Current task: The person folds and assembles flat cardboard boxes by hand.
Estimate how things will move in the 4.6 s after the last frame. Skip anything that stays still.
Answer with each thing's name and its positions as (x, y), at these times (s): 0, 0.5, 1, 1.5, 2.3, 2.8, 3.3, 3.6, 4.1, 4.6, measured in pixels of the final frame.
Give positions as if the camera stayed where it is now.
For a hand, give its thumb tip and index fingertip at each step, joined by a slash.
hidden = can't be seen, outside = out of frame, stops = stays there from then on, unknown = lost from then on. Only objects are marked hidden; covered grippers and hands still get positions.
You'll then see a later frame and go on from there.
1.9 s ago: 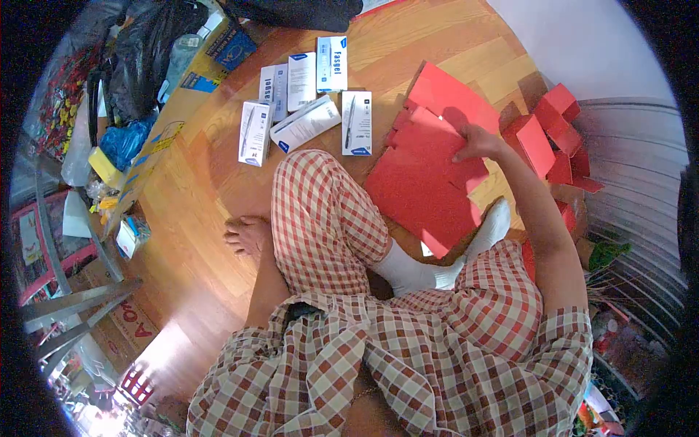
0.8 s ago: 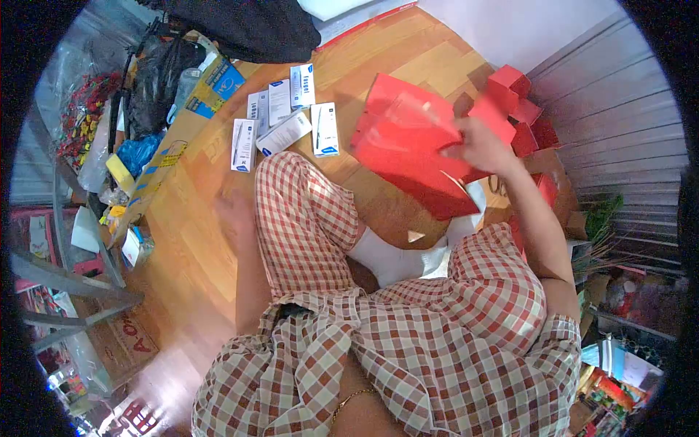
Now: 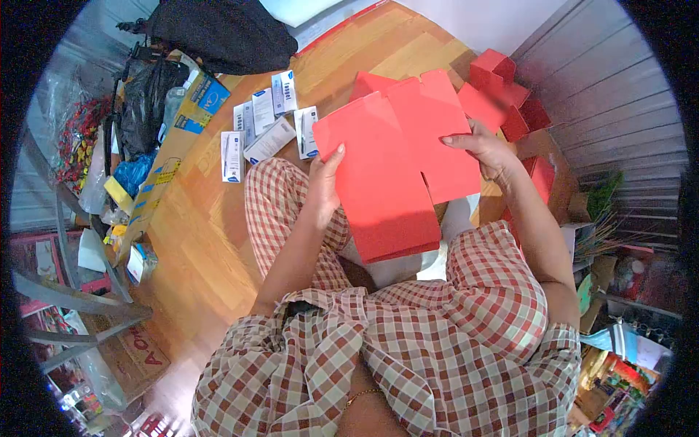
stack of flat red cardboard box blanks: (393, 164) (386, 195) (406, 224) (408, 228) (405, 213) (405, 207) (393, 165) (397, 168) (394, 172) (387, 174)
left hand: (342, 147)/(348, 139) (336, 116)/(326, 107) (397, 169)/(396, 169) (399, 182)/(398, 189) (382, 168)/(386, 175) (379, 165)/(394, 172) (355, 149)/(357, 143) (357, 151)/(360, 146) (296, 415)/(238, 339) unknown
right hand: (444, 138)/(433, 129) (428, 150)/(419, 145) (433, 174)/(421, 171) (426, 158)/(415, 169) (433, 138)/(422, 138) (406, 161)/(413, 125) (415, 168)/(411, 153) (416, 175)/(416, 162) (415, 179)/(414, 165) (411, 182)/(408, 164)

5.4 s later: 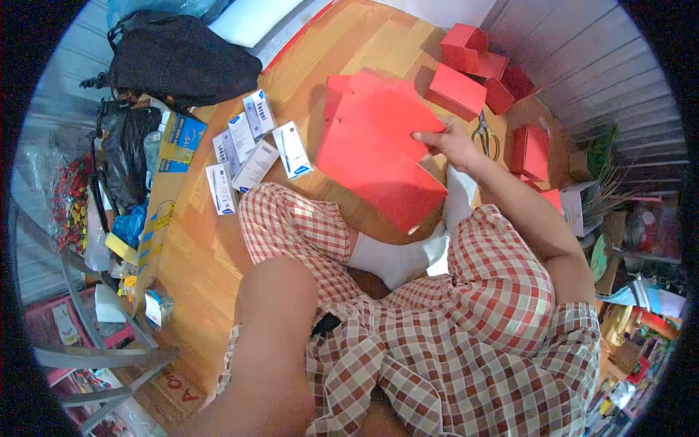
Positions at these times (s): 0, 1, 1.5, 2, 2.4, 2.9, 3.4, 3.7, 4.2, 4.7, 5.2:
stack of flat red cardboard box blanks: (380, 147) (350, 145) (338, 139) (349, 141) (367, 137) (389, 158) (362, 155) stops
left hand: outside/(88, 416) (299, 164)/(298, 147) (295, 158)/(291, 144) (312, 159)/(310, 145) (338, 158)/(333, 150) (355, 177)/(338, 171) (391, 181)/(394, 181) (390, 176)/(391, 178) (371, 180)/(366, 173) (360, 187)/(361, 183) (355, 190)/(350, 183)
right hand: (413, 136)/(409, 128) (434, 96)/(423, 105) (442, 186)/(443, 184) (453, 206)/(450, 201) (447, 184)/(448, 178) (461, 142)/(464, 144) (403, 180)/(408, 178) (410, 164)/(408, 165) (417, 146)/(420, 142) (424, 159)/(431, 147) (430, 146)/(433, 138)

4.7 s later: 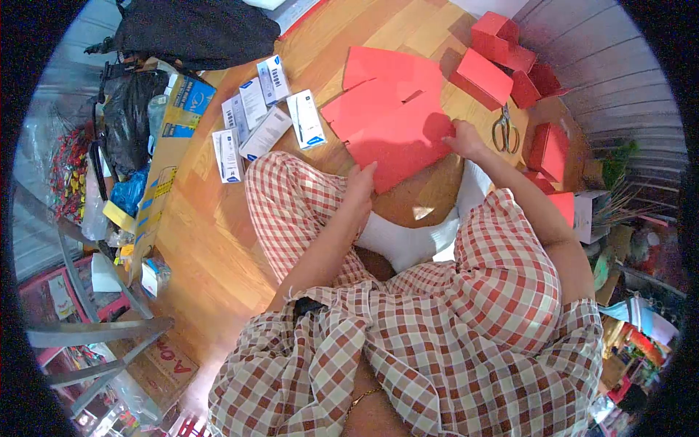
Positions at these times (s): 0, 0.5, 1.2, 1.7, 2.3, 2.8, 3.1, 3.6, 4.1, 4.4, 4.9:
red cardboard folding box: (393, 137) (401, 133) (394, 95) (416, 117) (415, 95) (410, 98) (415, 101) (425, 114) (423, 163) (448, 196) (421, 101)
left hand: (374, 160)/(375, 156) (370, 163)/(364, 156) (375, 155)/(358, 117) (394, 157)/(402, 130) (411, 143)/(411, 117) (525, 376)/(566, 355) (524, 298)/(565, 256) (406, 94)/(421, 70) (415, 157)/(414, 149) (485, 183)/(484, 175) (302, 105)/(300, 66)
right hand: (442, 139)/(450, 128) (450, 127)/(453, 119) (464, 105)/(463, 101) (447, 125)/(463, 94) (426, 147)/(423, 114) (464, 121)/(470, 124) (474, 127)/(474, 132) (469, 136)/(464, 132) (471, 131)/(469, 136) (462, 128)/(463, 128) (486, 121)/(486, 120)

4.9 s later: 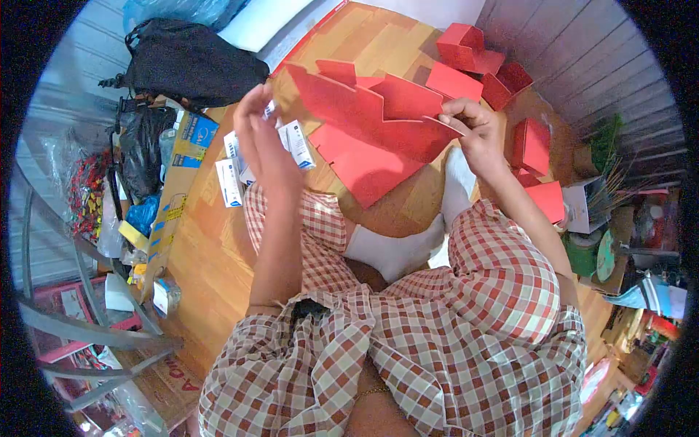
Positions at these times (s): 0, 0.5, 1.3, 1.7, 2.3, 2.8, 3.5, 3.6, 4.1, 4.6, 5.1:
red cardboard folding box: (377, 111) (399, 145) (403, 154) (384, 161) (385, 162) (389, 163) (400, 155) (406, 156) (425, 126) (427, 124) (419, 138)
left hand: (265, 124)/(264, 96) (328, 127)/(352, 122) (322, 142)/(356, 129) (304, 142)/(333, 130) (306, 143)/(330, 128) (321, 152)/(337, 132) (348, 148)/(361, 126) (355, 145)/(367, 125) (392, 81)/(403, 90) (375, 113)/(370, 93) (387, 144)/(380, 105)
right hand: (440, 118)/(441, 117) (428, 132)/(429, 127) (425, 115)/(420, 122) (410, 119)/(411, 131) (409, 119)/(407, 130) (416, 119)/(413, 131) (430, 116)/(430, 132) (430, 116)/(426, 127) (461, 89)/(452, 90) (481, 91)/(462, 96) (467, 92)/(451, 104)

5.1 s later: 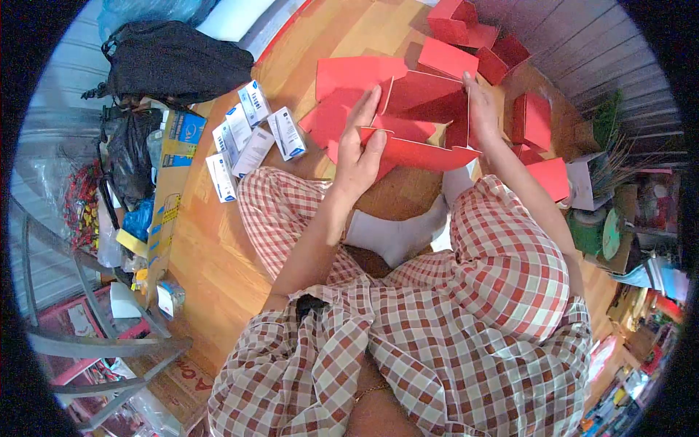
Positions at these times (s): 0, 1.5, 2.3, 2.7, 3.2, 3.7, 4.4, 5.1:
red cardboard folding box: (421, 122) (423, 120) (424, 94) (432, 95) (441, 95) (435, 101) (414, 117) (408, 126)
left hand: (386, 130)/(375, 89) (389, 112)/(393, 113) (395, 91)/(382, 82) (407, 102)/(378, 83) (403, 103)/(373, 79) (396, 118)/(369, 84) (373, 123)/(384, 108) (372, 110)/(376, 100)
right hand: (469, 71)/(453, 85) (465, 100)/(460, 81) (459, 103)/(466, 73) (458, 91)/(458, 90) (453, 100)/(455, 97) (458, 105)/(464, 101) (444, 149)/(455, 79) (443, 193)/(437, 96)

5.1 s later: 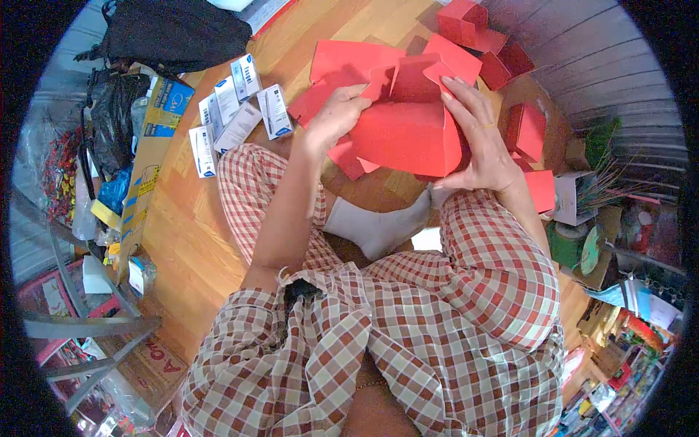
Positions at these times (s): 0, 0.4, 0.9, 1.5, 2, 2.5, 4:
red cardboard folding box: (407, 118) (432, 111) (432, 129) (436, 151) (434, 165) (445, 163) (431, 124)
left hand: (371, 97)/(375, 88) (372, 132)/(361, 54) (379, 165)/(381, 68) (437, 179)/(400, 104) (425, 174)/(393, 122) (443, 195)/(432, 149) (341, 122)/(362, 118)
right hand: (436, 190)/(445, 92) (489, 183)/(509, 70) (504, 146)/(494, 80) (487, 133)/(482, 115) (474, 170)/(463, 129) (490, 157)/(477, 128) (533, 134)/(502, 67)

